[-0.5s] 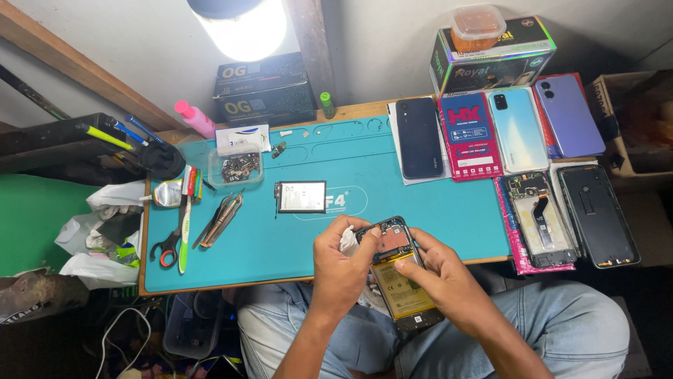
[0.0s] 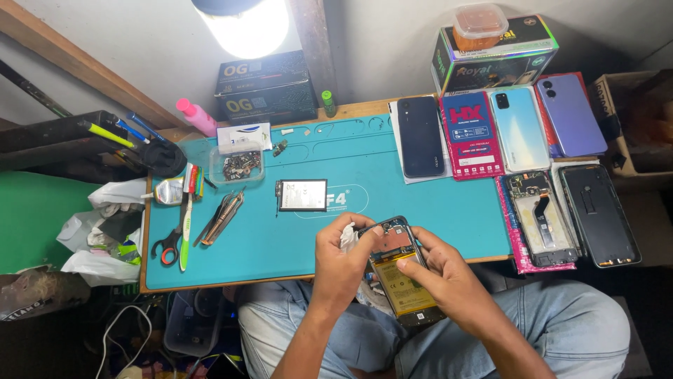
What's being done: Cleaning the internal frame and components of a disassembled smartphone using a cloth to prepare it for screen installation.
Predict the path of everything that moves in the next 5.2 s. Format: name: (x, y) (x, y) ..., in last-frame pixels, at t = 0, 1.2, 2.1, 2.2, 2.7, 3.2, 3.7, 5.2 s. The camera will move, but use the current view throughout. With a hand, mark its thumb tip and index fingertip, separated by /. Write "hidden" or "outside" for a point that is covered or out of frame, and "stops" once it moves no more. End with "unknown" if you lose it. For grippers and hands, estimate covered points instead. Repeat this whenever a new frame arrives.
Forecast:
opened smartphone with yellow-edged battery: (403, 275) (408, 263) (413, 259) (414, 259) (413, 273) (414, 270) (404, 268) (403, 280)
crumpled white cloth: (350, 237) (350, 255) (372, 263) (371, 262) (359, 262) (358, 256) (377, 281) (376, 283)
left hand: (378, 227)/(377, 236) (346, 242)/(370, 232) (365, 267)/(376, 256) (384, 271)/(378, 253) (359, 253)/(361, 254) (357, 247)/(358, 247) (391, 260)/(408, 249) (399, 268)/(405, 261)
right hand: (398, 259)/(383, 233) (403, 253)/(414, 206) (389, 267)/(391, 265) (390, 266)/(391, 263) (429, 249)/(422, 213) (432, 242)/(425, 210) (414, 254)/(405, 205) (417, 264)/(397, 217)

